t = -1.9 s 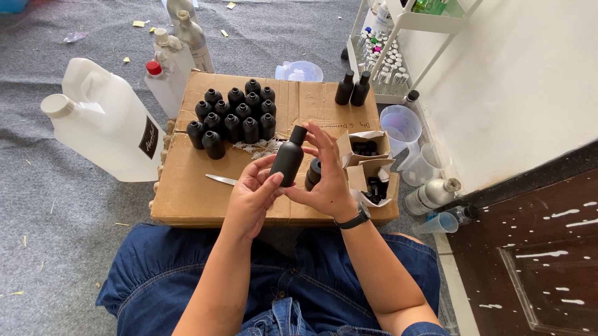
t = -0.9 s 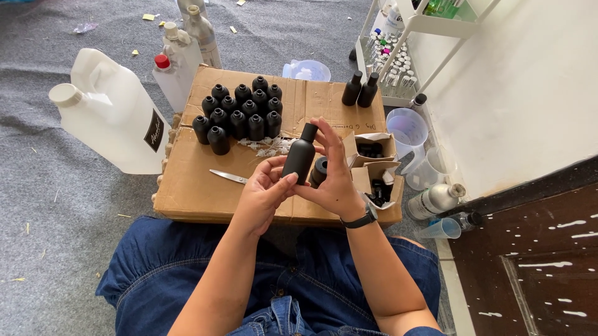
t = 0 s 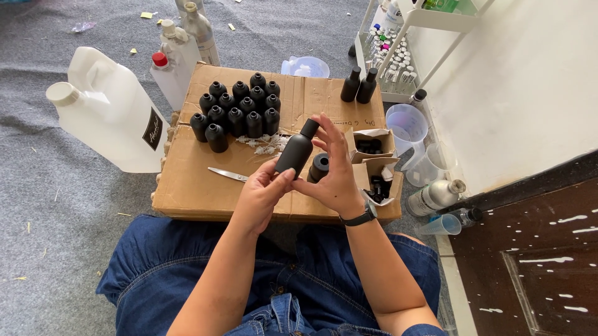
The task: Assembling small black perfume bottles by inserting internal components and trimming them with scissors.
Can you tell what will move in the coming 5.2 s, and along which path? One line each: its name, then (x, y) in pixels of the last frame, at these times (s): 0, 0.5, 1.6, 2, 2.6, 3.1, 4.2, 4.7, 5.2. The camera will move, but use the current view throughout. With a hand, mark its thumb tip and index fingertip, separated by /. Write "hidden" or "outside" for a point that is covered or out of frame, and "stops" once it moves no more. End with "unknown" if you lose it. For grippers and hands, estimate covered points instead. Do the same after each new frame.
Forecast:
capped black perfume bottle: (295, 152) (293, 154) (300, 162) (295, 163) (288, 182) (281, 156) (348, 101) (372, 95) (371, 92)
left hand: (286, 173)/(288, 157) (273, 163)/(286, 156) (289, 173)/(291, 155) (282, 168)/(290, 166) (286, 175)/(289, 189) (247, 165)/(245, 162) (249, 170)/(247, 171) stops
right hand: (287, 178)/(323, 116) (298, 162)/(315, 120) (322, 144)/(320, 134) (322, 144)/(318, 130) (308, 160)/(300, 143) (299, 151)/(299, 141) (354, 94)/(356, 83) (382, 89)/(382, 77) (377, 85)/(382, 73)

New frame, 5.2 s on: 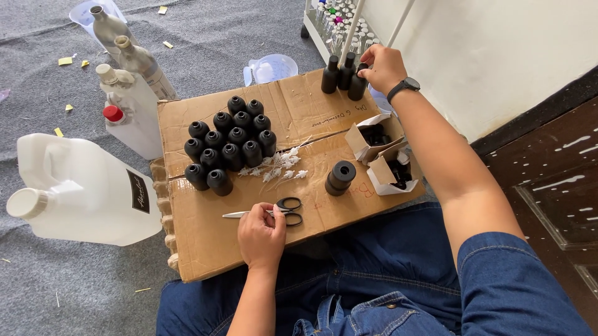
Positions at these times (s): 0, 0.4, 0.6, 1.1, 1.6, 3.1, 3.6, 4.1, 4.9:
left hand: (276, 209)/(274, 213) (276, 209)/(274, 213) (276, 209)/(274, 213) (276, 207)/(275, 211) (275, 208)/(273, 212) (278, 194)/(270, 186) (277, 199)/(271, 193) (249, 197)/(252, 190) (263, 204)/(254, 192)
right hand: (362, 75)/(363, 63) (358, 74)/(362, 65) (357, 74)/(362, 65) (355, 77)/(363, 66) (321, 126)/(319, 119) (297, 198)/(290, 189) (305, 194)/(293, 189) (297, 199)/(290, 194) (286, 190)/(279, 168)

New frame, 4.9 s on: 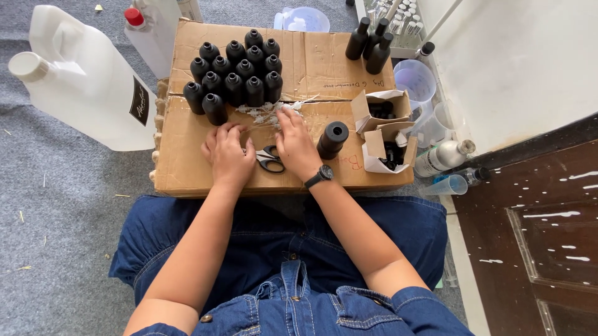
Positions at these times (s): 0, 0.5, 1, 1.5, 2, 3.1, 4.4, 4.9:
white spray pump with dip tube: hidden hidden hidden (290, 112) (288, 111) (263, 107) (263, 134) (289, 142)
left hand: (252, 143)/(246, 129) (251, 145)/(239, 119) (261, 148)/(256, 143) (260, 150)/(252, 133) (262, 155)/(262, 142) (253, 150)/(248, 135) (261, 138)/(265, 131) (287, 133)/(295, 142)
right hand: (278, 135)/(277, 112) (284, 127)/(269, 116) (284, 120)/(288, 109) (285, 119)/(287, 105) (286, 110)/(286, 96) (278, 101)/(272, 100) (287, 105)/(281, 97) (297, 129)/(293, 124)

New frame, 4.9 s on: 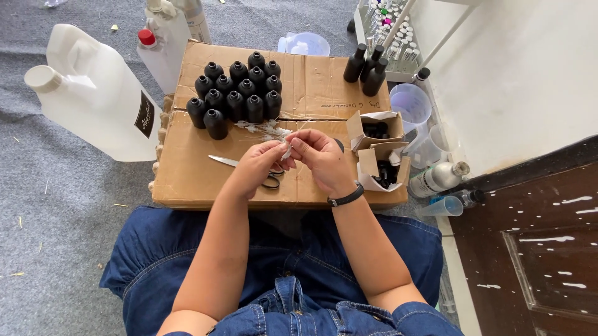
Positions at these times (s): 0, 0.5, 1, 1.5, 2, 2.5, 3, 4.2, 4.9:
left hand: (286, 143)/(293, 152) (284, 153)/(290, 157) (281, 155)/(289, 162) (284, 159)/(292, 167) (283, 157)/(291, 162) (285, 161)/(285, 153) (286, 163)/(287, 161) (282, 158)/(282, 154) (288, 163)/(285, 157)
right hand: (296, 140)/(292, 136) (288, 148)/(289, 148) (287, 149)/(287, 151) (299, 141)/(297, 141) (291, 149)/(291, 149) (294, 144)/(292, 144) (303, 141)/(301, 141) (288, 149)/(291, 146) (298, 144)/(301, 146)

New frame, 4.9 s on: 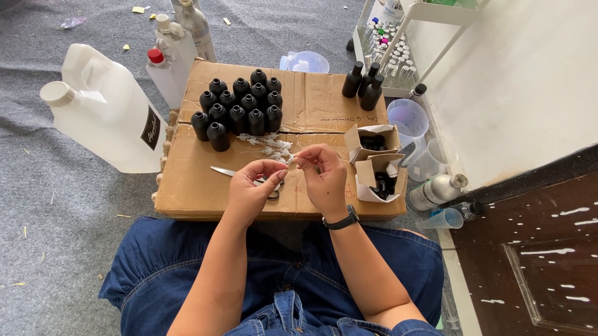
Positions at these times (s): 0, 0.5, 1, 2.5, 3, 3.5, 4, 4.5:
white spray pump with dip tube: (291, 161) (292, 161) (287, 168) (284, 174) (282, 176) (282, 169) (270, 179) (269, 175)
left hand: (287, 174)/(284, 168) (288, 174)/(285, 168) (284, 174)/(281, 169) (285, 173)/(283, 170) (283, 174)/(282, 172) (279, 171)/(278, 171) (272, 162)/(273, 161) (267, 161)/(265, 162)
right hand: (296, 156)/(299, 158) (299, 152)/(300, 157) (288, 157)/(288, 152) (285, 165)/(285, 160) (287, 165)/(291, 165) (293, 157)/(298, 159) (271, 181)/(273, 172) (280, 184)/(277, 182)

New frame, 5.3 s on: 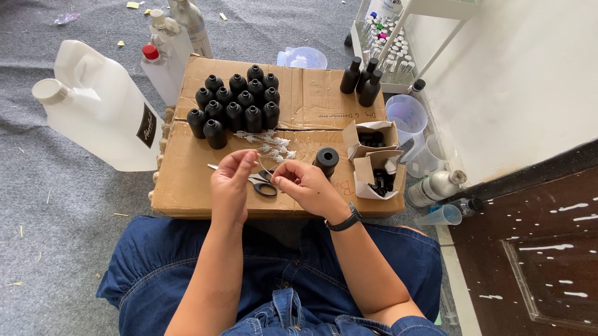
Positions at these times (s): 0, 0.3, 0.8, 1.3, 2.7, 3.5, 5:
white spray pump with dip tube: (264, 169) (268, 173) (272, 186) (278, 178) (246, 182) (250, 181) (253, 175)
left hand: (251, 154)/(253, 151) (269, 164)/(262, 154) (277, 169)/(276, 162) (281, 176)/(279, 167) (250, 162)/(253, 158) (248, 160)/(253, 160) (258, 159)/(255, 151)
right hand: (278, 181)/(275, 183) (275, 182)/(273, 181) (279, 170)/(281, 167) (285, 164)/(287, 161) (262, 194)/(263, 185) (265, 196)/(268, 190) (254, 195)/(258, 184)

